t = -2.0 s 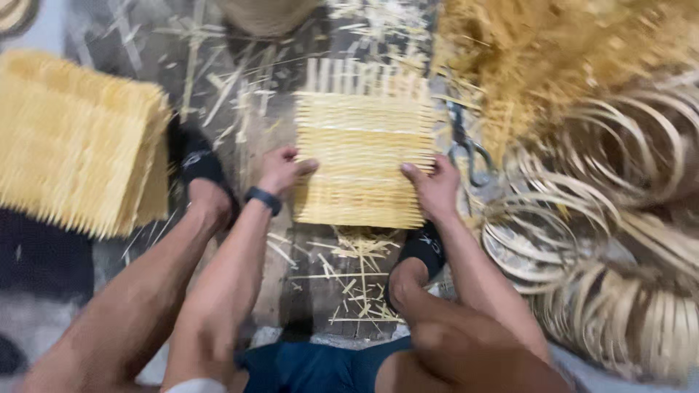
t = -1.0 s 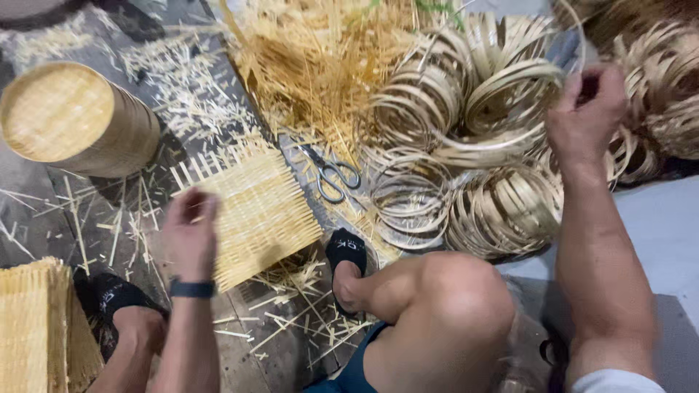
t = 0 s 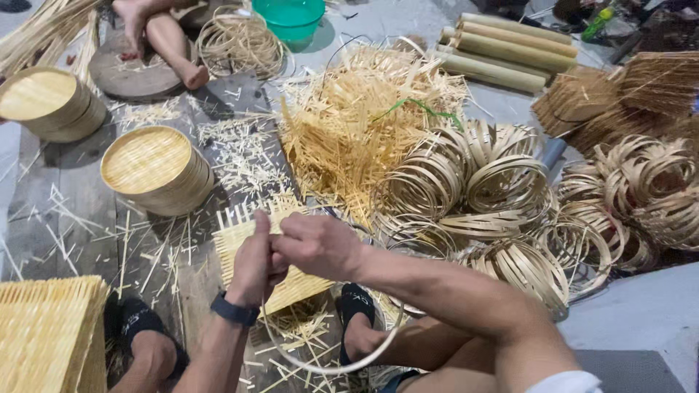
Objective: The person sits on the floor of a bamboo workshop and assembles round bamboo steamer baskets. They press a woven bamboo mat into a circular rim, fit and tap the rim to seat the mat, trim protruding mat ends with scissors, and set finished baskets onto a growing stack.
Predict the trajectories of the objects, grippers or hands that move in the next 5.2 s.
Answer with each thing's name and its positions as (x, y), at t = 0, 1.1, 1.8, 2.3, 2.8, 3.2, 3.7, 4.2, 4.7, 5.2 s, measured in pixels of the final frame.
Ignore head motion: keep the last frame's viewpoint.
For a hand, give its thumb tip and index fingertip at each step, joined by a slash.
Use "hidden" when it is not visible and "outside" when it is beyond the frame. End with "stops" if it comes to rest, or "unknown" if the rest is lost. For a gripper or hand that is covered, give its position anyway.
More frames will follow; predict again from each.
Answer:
woven bamboo mat: (286, 267) (286, 267) (286, 267) (286, 267) (286, 267) (286, 267) (265, 240) (277, 230) (276, 222) (271, 245)
bamboo rim hoop: (333, 295) (289, 230) (280, 243) (279, 250) (275, 250) (276, 247) (278, 249) (276, 241) (278, 241) (271, 245)
left hand: (254, 212)/(270, 255) (228, 206)/(237, 222) (237, 250)/(231, 244) (237, 264)/(235, 263) (235, 257)/(229, 254) (233, 253)/(229, 253) (245, 226)/(240, 215) (253, 209)/(255, 212) (252, 204)/(253, 210) (256, 206)/(254, 218)
right hand: (279, 252)/(279, 241) (323, 174)/(316, 202) (310, 224)/(312, 220) (314, 233)/(315, 226) (307, 230)/(311, 225) (305, 228)/(309, 222) (275, 266)/(269, 231) (270, 288)/(255, 262) (269, 259)/(260, 248) (266, 202)/(267, 206)

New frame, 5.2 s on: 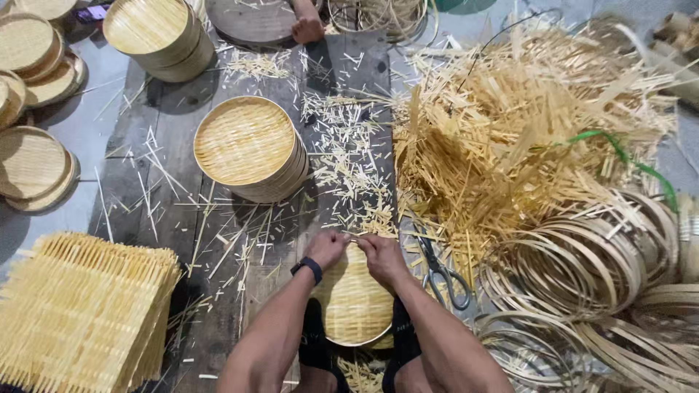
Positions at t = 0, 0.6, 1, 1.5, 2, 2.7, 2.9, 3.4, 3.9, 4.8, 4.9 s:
woven bamboo mat: (355, 295) (348, 297) (343, 309) (341, 307) (345, 298) (351, 296) (377, 306) (333, 316) (336, 315) (354, 310) (355, 310)
bamboo rim hoop: (355, 291) (348, 295) (344, 303) (344, 302) (344, 298) (351, 295) (377, 305) (331, 319) (333, 317) (352, 308) (353, 308)
metal scissors: (441, 275) (441, 275) (441, 275) (441, 275) (441, 275) (441, 275) (441, 275) (433, 276) (435, 299) (412, 302) (419, 302)
round wooden mold: hidden hidden hidden hidden hidden (353, 329) (364, 340) (331, 315) (337, 314) (355, 308) (356, 308)
left hand: (348, 234)/(341, 242) (347, 237)/(338, 247) (303, 267)/(295, 269) (302, 270)/(298, 276) (319, 245)/(309, 239) (358, 260)/(345, 246) (372, 314)/(368, 296) (302, 382)/(312, 343) (354, 321)/(311, 278) (378, 328)/(347, 279) (380, 331)/(350, 280)
right hand: (363, 241)/(363, 242) (368, 257)/(374, 260) (310, 264)/(322, 254) (309, 260)/(328, 259) (356, 245)/(366, 244) (422, 265)/(415, 241) (485, 295)/(499, 291) (435, 295)/(453, 283) (432, 316)/(430, 305) (424, 316)/(445, 306) (427, 313)/(443, 303)

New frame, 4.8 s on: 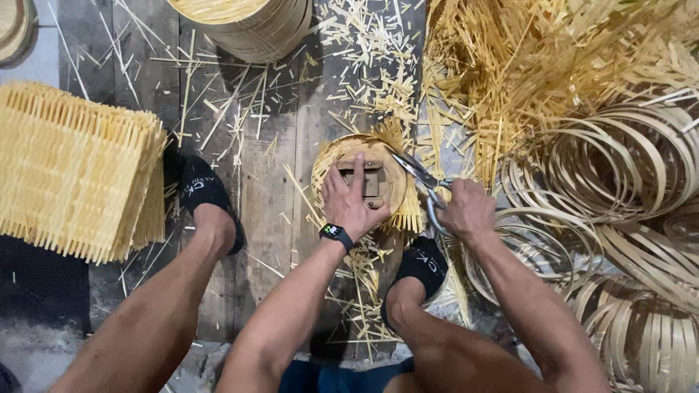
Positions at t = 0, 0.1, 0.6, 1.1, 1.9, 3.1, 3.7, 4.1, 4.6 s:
woven bamboo mat: (364, 183) (365, 184) (368, 191) (361, 198) (357, 193) (354, 183) (356, 185) (351, 183) (358, 188)
metal scissors: (425, 183) (433, 184) (425, 177) (411, 168) (410, 167) (406, 160) (428, 165) (424, 168) (414, 161)
round wooden mold: (365, 181) (366, 181) (371, 191) (369, 195) (362, 197) (357, 185) (358, 188) (353, 183) (359, 189)
left hand: (387, 203)/(358, 150) (388, 206)/(362, 151) (388, 223)/(372, 160) (367, 231)/(380, 172) (380, 218)/(379, 173) (382, 210)/(372, 153) (363, 220)/(386, 179) (383, 189)/(356, 149) (380, 211)/(384, 167)
right hand: (436, 198)/(459, 190) (440, 195)/(458, 187) (436, 185)/(455, 175) (428, 186)/(445, 172) (423, 182)/(444, 171) (421, 179)/(428, 162) (433, 168)/(438, 155) (427, 176)/(440, 160) (442, 178)/(443, 162)

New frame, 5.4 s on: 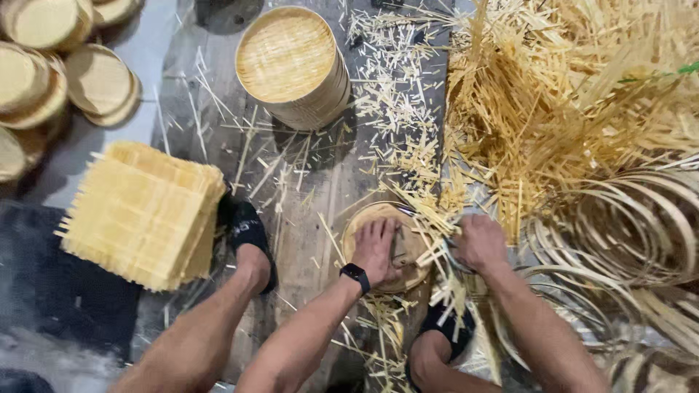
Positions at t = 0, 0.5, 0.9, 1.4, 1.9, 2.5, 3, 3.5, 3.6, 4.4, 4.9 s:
woven bamboo mat: (386, 247) (388, 249) (399, 261) (400, 264) (387, 262) (381, 257) (382, 254) (375, 247) (371, 247) (404, 223) (398, 230)
bamboo rim hoop: (386, 247) (388, 249) (398, 259) (400, 262) (387, 260) (381, 257) (382, 254) (375, 247) (371, 247) (404, 223) (398, 230)
metal scissors: (439, 231) (494, 219) (496, 230) stops
round wooden mold: (388, 247) (388, 249) (394, 265) (394, 265) (394, 265) (379, 258) (379, 254) (376, 247) (374, 249) (432, 248) (414, 257)
left hand: (405, 273)/(394, 220) (397, 210)/(383, 195) (418, 217)/(413, 214) (420, 219)/(414, 215) (419, 231)/(416, 223) (345, 240)/(342, 243) (342, 243)/(341, 243) (363, 277)/(365, 270) (362, 278)/(362, 271) (391, 225)/(388, 217) (379, 201)/(378, 203)
right hand: (459, 239)/(472, 231) (479, 239)/(523, 234) (431, 237)/(432, 237) (436, 244)/(441, 245) (428, 253)/(431, 252) (420, 260)/(420, 262) (424, 255)/(420, 257) (405, 273)/(406, 273) (401, 274)/(404, 276) (399, 250)/(425, 241) (411, 258)/(433, 246)

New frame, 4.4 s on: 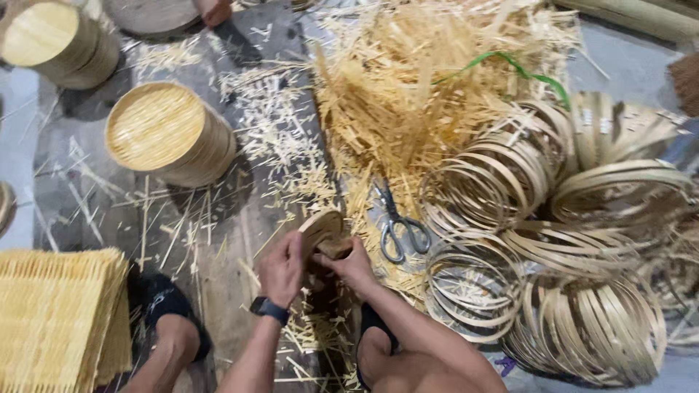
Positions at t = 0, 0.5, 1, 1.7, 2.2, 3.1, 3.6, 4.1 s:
woven bamboo mat: (313, 234) (305, 240) (282, 248) (278, 248) (279, 250) (152, 97) (150, 108) (157, 109)
bamboo rim hoop: (313, 234) (305, 240) (282, 248) (278, 248) (279, 250) (152, 97) (150, 108) (157, 109)
round wooden mold: (330, 242) (326, 257) (360, 290) (366, 294) (365, 294) (361, 286) (363, 289) (358, 283)
left hand: (298, 238)/(296, 233) (284, 221)/(286, 224) (240, 247)/(245, 244) (256, 231)/(239, 225) (253, 230)/(247, 229) (184, 150)/(192, 139) (179, 155)/(186, 152) (187, 150)/(186, 138)
right hand: (318, 259)/(341, 245) (331, 263)/(349, 247) (387, 292)/(380, 281) (392, 292)/(380, 281) (389, 296)/(378, 280) (381, 284)/(370, 273) (382, 285)/(372, 275) (377, 275)/(367, 261)

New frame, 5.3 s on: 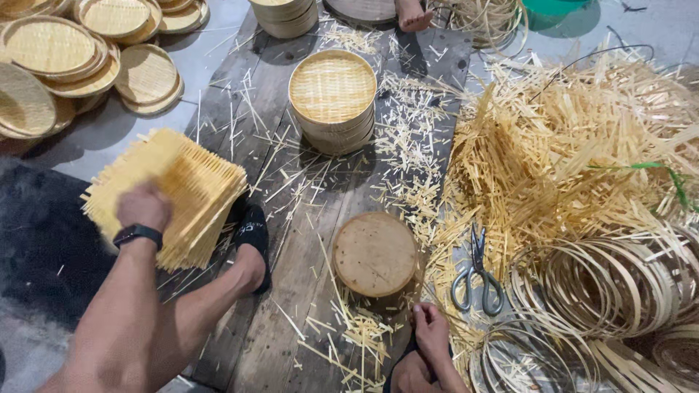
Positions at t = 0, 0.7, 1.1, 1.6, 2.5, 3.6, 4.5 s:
woven bamboo mat: (162, 188) (380, 259) (373, 262) (369, 275) stops
bamboo rim hoop: hidden hidden hidden hidden hidden outside (654, 352)
left hand: (158, 180)/(156, 182) (338, 249)/(317, 231) (333, 252)/(327, 244) (351, 362)/(358, 318) (361, 387)/(386, 349) (372, 346)/(386, 312) (471, 275)/(478, 262)
right hand: (415, 302)/(412, 303) (411, 275)/(412, 269) (409, 279)/(413, 276) outside outside outside outside

